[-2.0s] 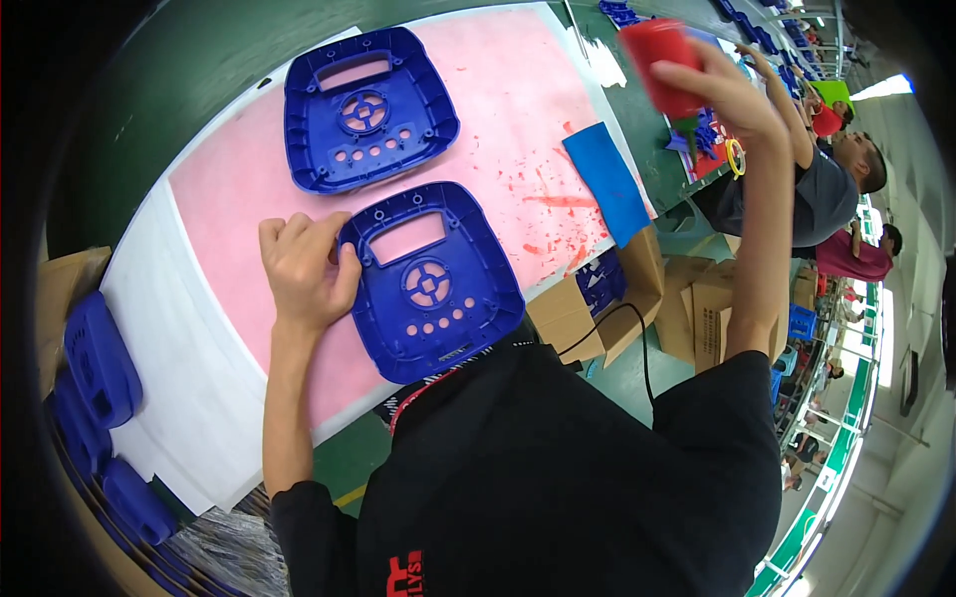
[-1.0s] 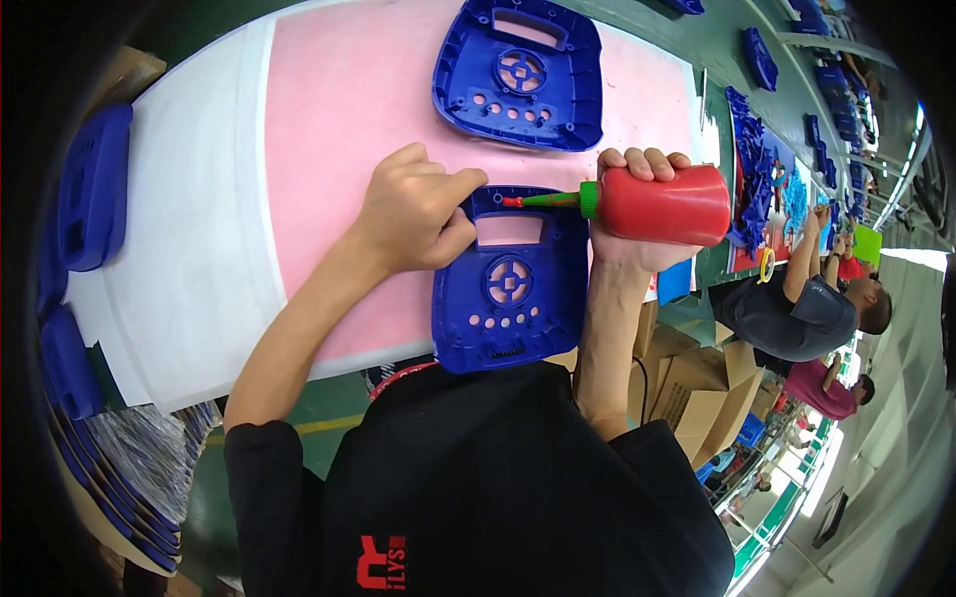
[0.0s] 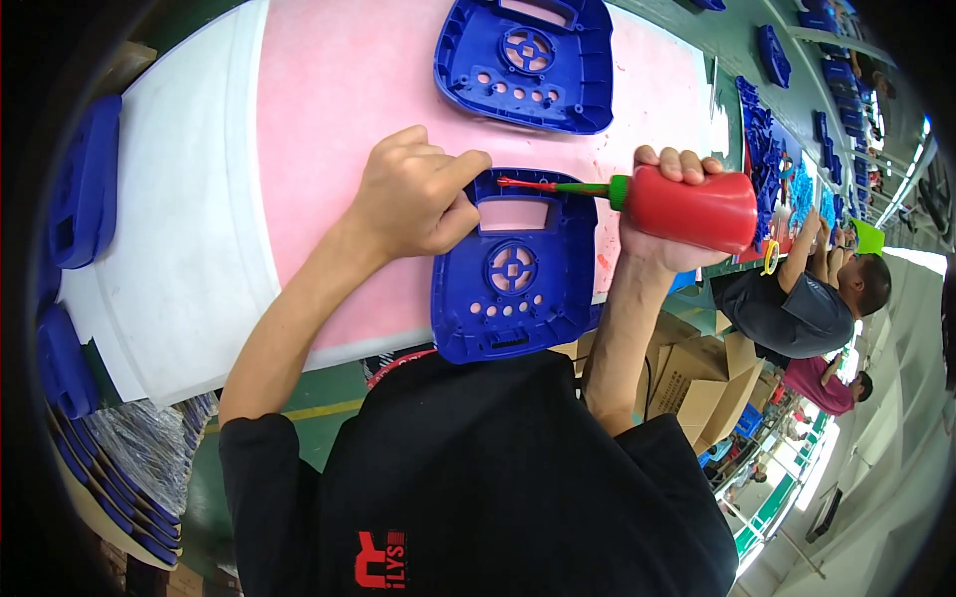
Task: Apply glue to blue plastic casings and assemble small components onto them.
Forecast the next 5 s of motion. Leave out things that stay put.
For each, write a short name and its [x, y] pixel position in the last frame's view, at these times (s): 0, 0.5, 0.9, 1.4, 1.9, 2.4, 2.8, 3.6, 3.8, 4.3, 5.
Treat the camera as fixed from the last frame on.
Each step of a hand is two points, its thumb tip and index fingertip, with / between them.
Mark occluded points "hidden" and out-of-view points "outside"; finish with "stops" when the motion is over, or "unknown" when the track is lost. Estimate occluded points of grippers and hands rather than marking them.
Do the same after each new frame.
red glue bottle with green nozzle: [683, 206] [676, 207] [655, 212] [803, 187] [896, 227] [689, 174] stops
small blue handle cover: hidden hidden hidden hidden hidden hidden [727, 223] [737, 213] [749, 213] [511, 176] [504, 181]
left hand: [455, 199]/[474, 173] [445, 195]/[475, 166] [442, 196]/[477, 166] [442, 194]/[472, 166] [444, 191]/[473, 165] [427, 193]/[463, 160] [428, 191]/[463, 156] [455, 191]/[481, 160] [461, 200]/[473, 174] [459, 193]/[478, 164] [475, 184]/[492, 167]
right hand: [751, 228]/[718, 167] [745, 232]/[711, 169] [734, 241]/[695, 176] [835, 211]/[833, 175] [907, 243]/[894, 199] [741, 181]/[752, 181] [721, 232]/[729, 217] [737, 227]/[746, 214] [748, 218]/[757, 203] [562, 210]/[550, 172] [545, 215]/[535, 177]

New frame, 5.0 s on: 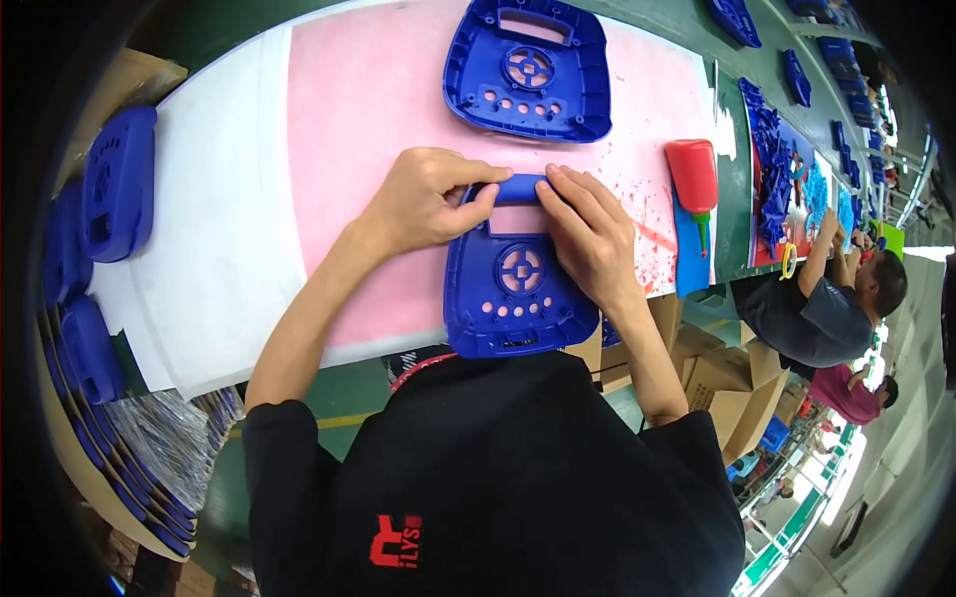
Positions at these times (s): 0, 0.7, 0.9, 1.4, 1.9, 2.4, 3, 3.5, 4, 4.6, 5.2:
red glue bottle with green nozzle: [693, 178] [693, 178] [693, 178] [693, 178] [693, 178] [683, 167] [738, 128] [657, 147] [643, 149] [654, 169] [667, 176]
blue plastic casing: [520, 269] [542, 291] [531, 295] outside outside stops
blue plastic casing: [527, 69] [527, 69] [527, 69] [509, 85] [500, 141] [517, 168] [526, 219] stops
small blue handle cover: [517, 190] [617, 88] [641, 67] [689, 28] hidden hidden hidden hidden hidden hidden hidden
left hand: [490, 193]/[505, 176] [433, 141]/[451, 124] [432, 131]/[460, 72] [437, 141]/[453, 128] [421, 124]/[431, 77] [451, 154]/[469, 72] [465, 170]/[472, 128] [463, 175]/[477, 134] [464, 170]/[478, 132] [455, 172]/[475, 129] [457, 174]/[477, 128]
right hand: [557, 222]/[545, 185] [506, 221]/[508, 172] [497, 216]/[502, 188] [695, 6]/[686, 23] [556, 144]/[566, 109] [659, 172]/[700, 163] [757, 162]/[753, 101] [681, 147]/[677, 131] [659, 146]/[663, 133] [656, 165]/[680, 155] [658, 169]/[696, 164]

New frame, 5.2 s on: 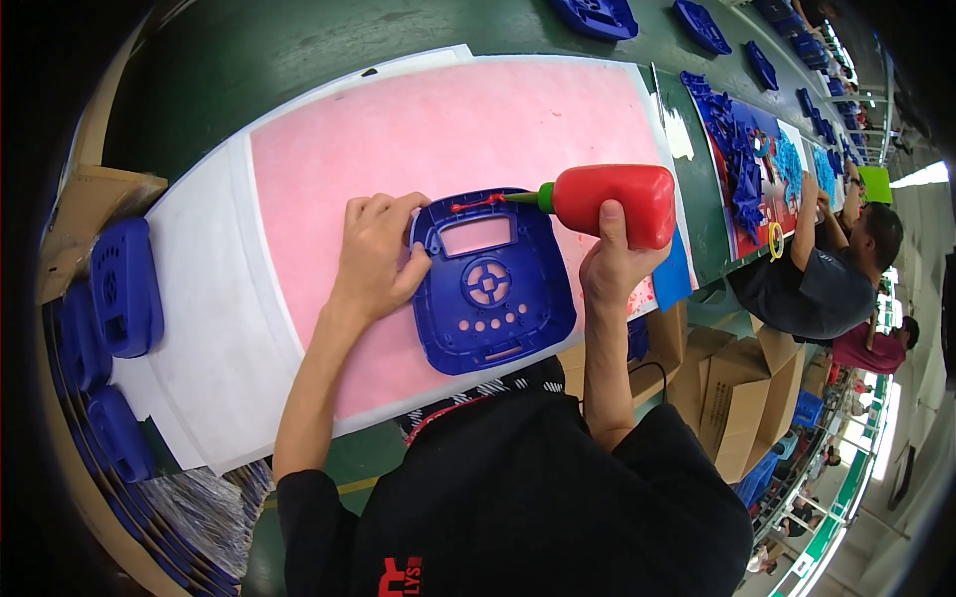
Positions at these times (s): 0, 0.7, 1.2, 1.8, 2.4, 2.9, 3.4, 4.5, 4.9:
red glue bottle with green nozzle: [609, 203] [645, 155] [751, 93] [638, 170] stops
blue plastic casing: [488, 281] [489, 279] [491, 282] [486, 280] [493, 281] [474, 280] [447, 289] [455, 280] [458, 300]
small blue handle cover: hidden hidden hidden hidden [716, 123] [605, 155] [466, 212] [460, 215] hidden
left hand: [418, 248]/[426, 202] [410, 245]/[419, 201] [409, 246]/[418, 202] [400, 246]/[411, 201] [406, 252]/[413, 204] [427, 246]/[427, 199] [441, 250]/[441, 201] [431, 254]/[448, 194] [450, 240]/[437, 172]
right hand: [598, 200]/[639, 181] [681, 139]/[638, 129] [761, 81]/[715, 68] [690, 140]/[696, 140] [714, 129]/[716, 121] [617, 169]/[600, 140] [502, 218]/[472, 189] [517, 227]/[473, 194] [479, 244]/[454, 187]

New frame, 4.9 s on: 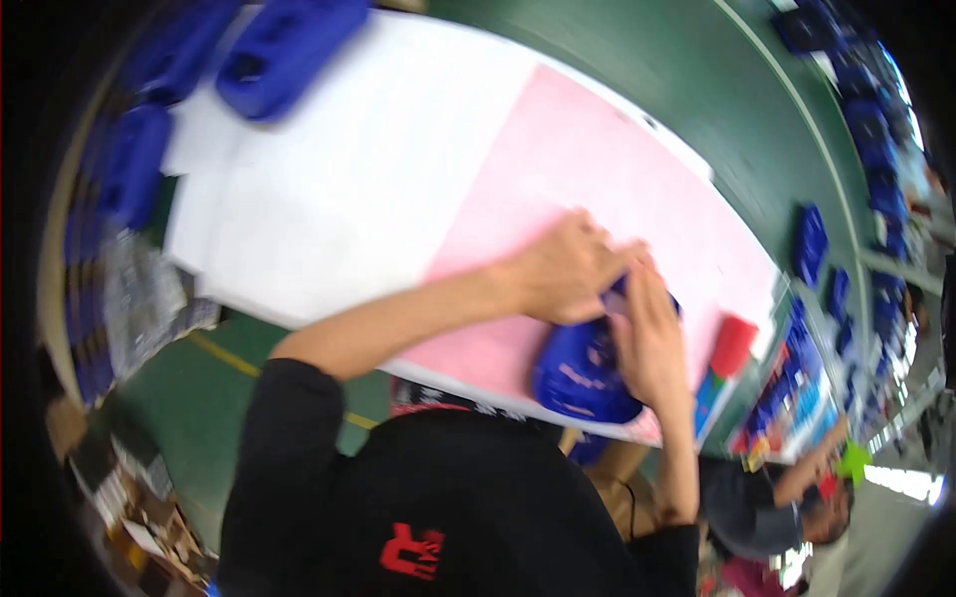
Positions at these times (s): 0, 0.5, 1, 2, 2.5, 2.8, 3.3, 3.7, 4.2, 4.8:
red glue bottle with green nozzle: [730, 348] [730, 348] [730, 348] [730, 348] [730, 339] [739, 341] [740, 372] [719, 359] [718, 364] [731, 391]
blue plastic casing: [597, 355] [760, 184] [809, 220] stops
blue plastic casing: hidden hidden hidden [622, 356] [632, 361] [603, 343] [608, 354] stops
blue plastic casing: [291, 52] [291, 52] [285, 37] [578, 277] [455, 181] stops
left hand: [600, 296]/[641, 245] [597, 189]/[614, 161] [245, 122]/[245, 71] [583, 295]/[642, 202] [624, 286]/[676, 249] [618, 270]/[625, 252] [607, 283]/[623, 273] stops
right hand: [614, 317]/[638, 265] [767, 214]/[763, 230] [710, 349]/[696, 344] [617, 403]/[641, 376] [719, 336]/[756, 343] [732, 342]/[737, 339] [754, 384]/[746, 340] [732, 361]/[727, 330] [730, 363]/[729, 334] [734, 389]/[746, 364]

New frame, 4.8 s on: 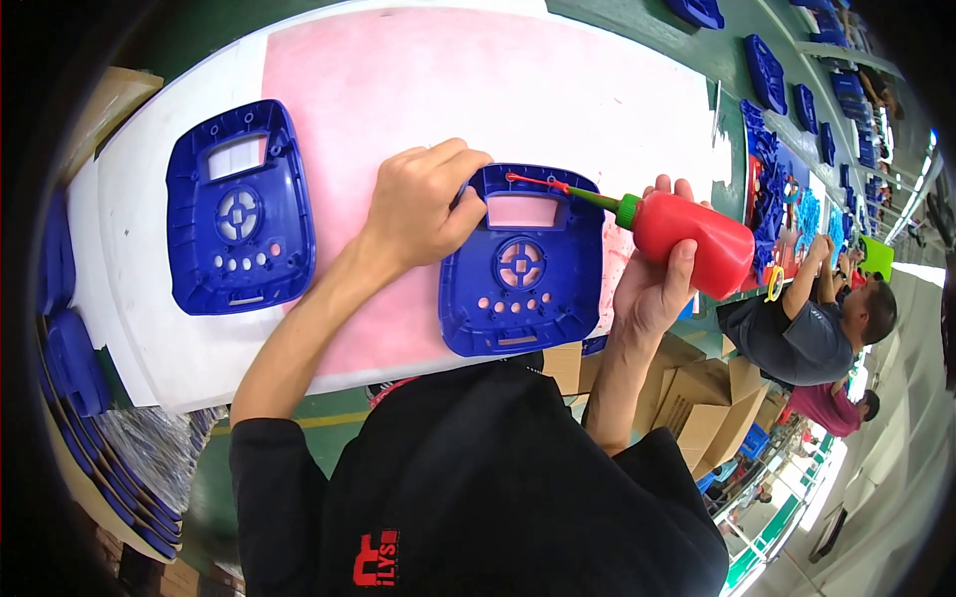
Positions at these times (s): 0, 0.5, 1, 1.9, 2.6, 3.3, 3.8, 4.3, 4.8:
red glue bottle with green nozzle: [689, 242] [680, 241] [685, 225] [693, 206] stops
blue plastic casing: [520, 261] [520, 262] [521, 262] [518, 260] [526, 263] [515, 256] [521, 258] [560, 129] outside
small blue handle cover: hidden hidden hidden hidden [733, 132] [613, 166] [512, 177] [624, 86] hidden
left hand: [466, 189]/[485, 168] [462, 186]/[483, 167] [465, 191]/[480, 170] [447, 189]/[469, 164] [450, 201]/[470, 171] [465, 186]/[475, 166] [470, 188]/[483, 165] [428, 129]/[449, 116] [469, 172]/[463, 172]
right hand: [688, 239]/[700, 199] [672, 234]/[697, 201] [704, 221]/[686, 190] [740, 133]/[744, 128] [741, 150]/[744, 134] [630, 181]/[625, 140] [530, 198]/[530, 159] [612, 96]/[623, 86] [282, 145]/[304, 128]

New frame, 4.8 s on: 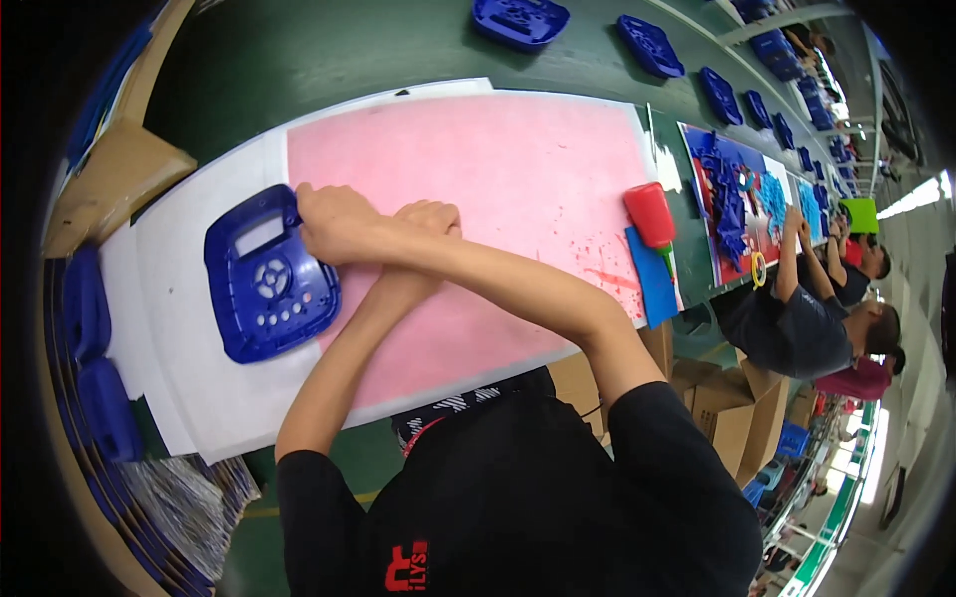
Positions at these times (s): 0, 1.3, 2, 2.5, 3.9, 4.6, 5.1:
red glue bottle with green nozzle: [650, 216] [698, 178] [597, 206] [612, 219] [645, 203] stops
blue plastic casing: [272, 275] [511, 277] [503, 278] [503, 279] [517, 278] [506, 280] [500, 280]
small blue handle cover: hidden hidden hidden hidden hidden [555, 190] [488, 200]
left hand: [455, 230]/[450, 232] [446, 232]/[456, 202] [452, 237]/[459, 210] [448, 239]/[455, 210] [435, 235]/[450, 208] [449, 235]/[458, 208] [450, 236]/[458, 208]
right hand: [304, 223]/[319, 209] [676, 183]/[682, 174] [584, 204]/[600, 184] [596, 215]/[629, 199] [692, 197]/[695, 193] [570, 199]/[541, 191] [513, 210]/[500, 183]

